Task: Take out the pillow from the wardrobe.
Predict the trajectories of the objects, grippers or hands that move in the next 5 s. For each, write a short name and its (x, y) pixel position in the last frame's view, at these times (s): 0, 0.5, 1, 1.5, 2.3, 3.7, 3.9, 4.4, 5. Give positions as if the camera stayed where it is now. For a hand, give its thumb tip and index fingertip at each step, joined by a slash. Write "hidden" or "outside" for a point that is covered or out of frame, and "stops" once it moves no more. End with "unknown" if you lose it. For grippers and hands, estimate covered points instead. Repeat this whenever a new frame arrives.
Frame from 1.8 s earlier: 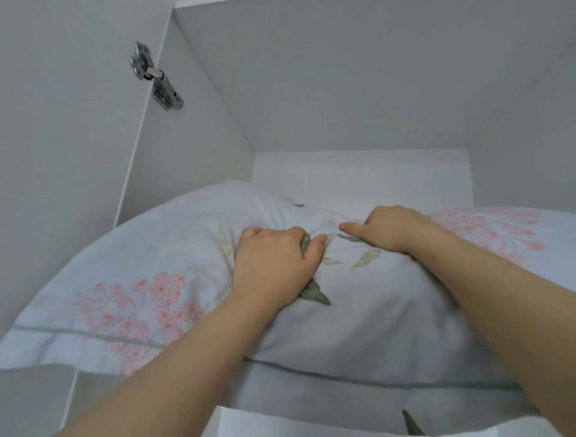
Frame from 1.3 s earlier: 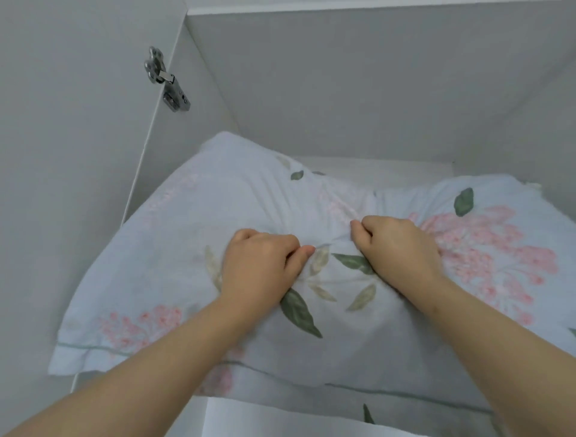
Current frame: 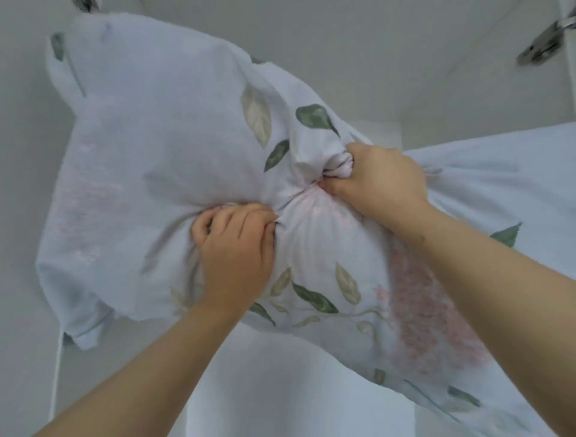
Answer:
floral pillow: (297, 230) (360, 356) outside hidden hidden hidden hidden hidden hidden
white wardrobe door: (23, 207) (23, 207) (23, 207) (23, 207) outside outside stops
left hand: (265, 217)/(267, 218) (375, 248)/(382, 202) outside unknown
right hand: (322, 168)/(341, 166) (396, 254)/(421, 270) outside outside unknown

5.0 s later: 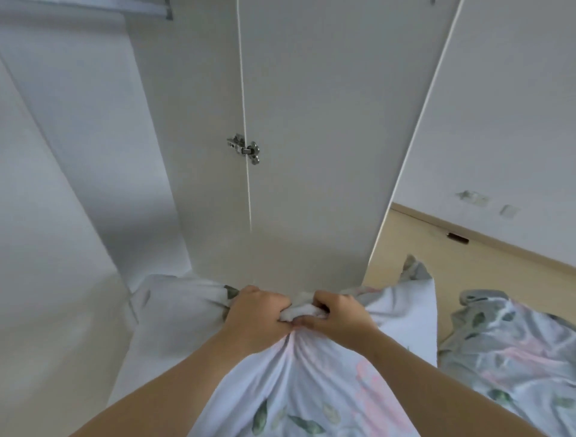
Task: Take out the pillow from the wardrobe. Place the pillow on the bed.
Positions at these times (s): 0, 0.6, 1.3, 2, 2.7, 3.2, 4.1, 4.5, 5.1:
floral pillow: (297, 374) (351, 316) (315, 296) (171, 347) (41, 391) (37, 357) (125, 328) (216, 311) (308, 285)
white wardrobe door: (328, 144) (338, 112) (332, 106) (250, 78) (154, 74) (131, 61) (159, 105) stops
left hand: (298, 318)/(272, 320) (352, 269)/(329, 265) (309, 244)/(283, 240) (163, 274)/(131, 274) (6, 319)/outside (18, 278)/(5, 290) (114, 264)/(91, 277) (210, 257)/(194, 264) (296, 246)/(284, 250)
right hand: (294, 317)/(324, 317) (392, 205)/(392, 199) (379, 202)/(365, 209) (253, 166)/(251, 190) (105, 184)/(95, 171) (92, 171)/(72, 168) (138, 239)/(150, 248) (237, 273)/(237, 255) (314, 256)/(317, 251)

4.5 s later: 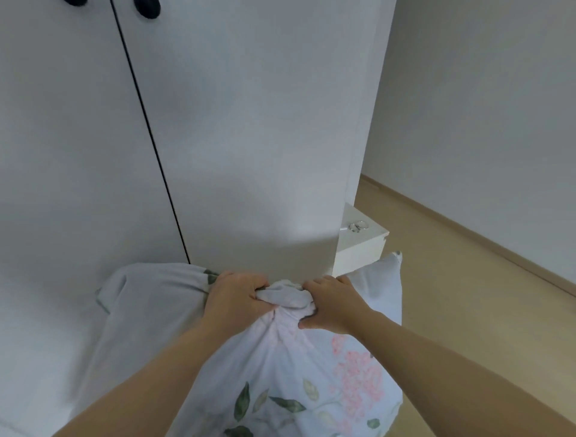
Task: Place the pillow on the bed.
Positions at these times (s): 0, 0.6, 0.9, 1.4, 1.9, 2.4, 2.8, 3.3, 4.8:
floral pillow: (265, 360) (381, 358) (393, 343) (429, 304) (515, 292) outside outside outside hidden
left hand: (273, 298)/(254, 302) (375, 304)/(360, 304) (389, 289)/(380, 284) (426, 277)/(416, 278) (505, 263)/(500, 254) outside outside outside unknown
right hand: (298, 319)/(304, 295) (397, 321)/(402, 314) (409, 308)/(416, 304) (444, 292)/(453, 294) (523, 280)/(528, 282) outside outside outside unknown

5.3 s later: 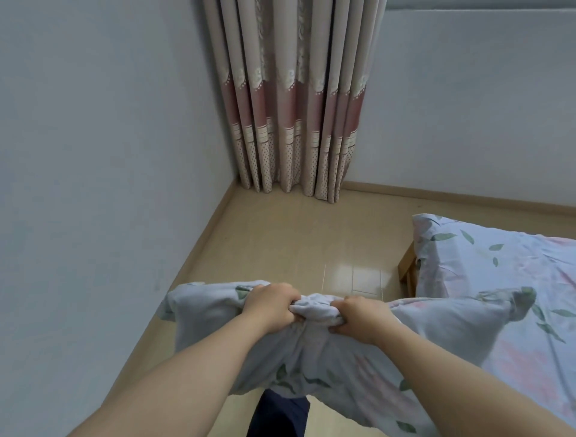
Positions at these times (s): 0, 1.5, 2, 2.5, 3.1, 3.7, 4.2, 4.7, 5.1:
floral pillow: (333, 356) (420, 129) (471, 120) (555, 126) outside outside outside outside outside
left hand: (297, 306)/(292, 310) (414, 113)/(408, 107) (476, 105)/(473, 100) (565, 108)/(561, 109) outside outside outside outside outside
right hand: (328, 321)/(329, 311) (425, 120)/(428, 124) (486, 117)/(487, 122) (568, 120)/(571, 126) outside outside outside outside outside

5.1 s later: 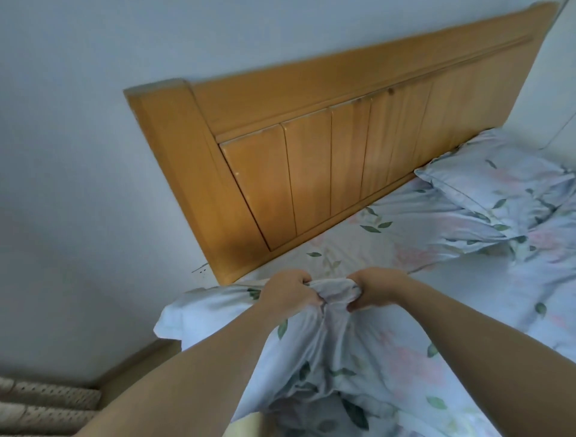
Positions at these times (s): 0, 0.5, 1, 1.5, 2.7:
floral pillow: (342, 338) (354, 295) (320, 285) (329, 287) (357, 262)
left hand: (323, 303)/(310, 298) (326, 275)/(322, 271) (311, 264)/(301, 251) (320, 255)/(316, 256) (350, 260)/(349, 245)
right hand: (347, 309)/(344, 296) (362, 265)/(355, 251) (358, 301)/(374, 317) (366, 289)/(373, 297) (377, 289)/(396, 302)

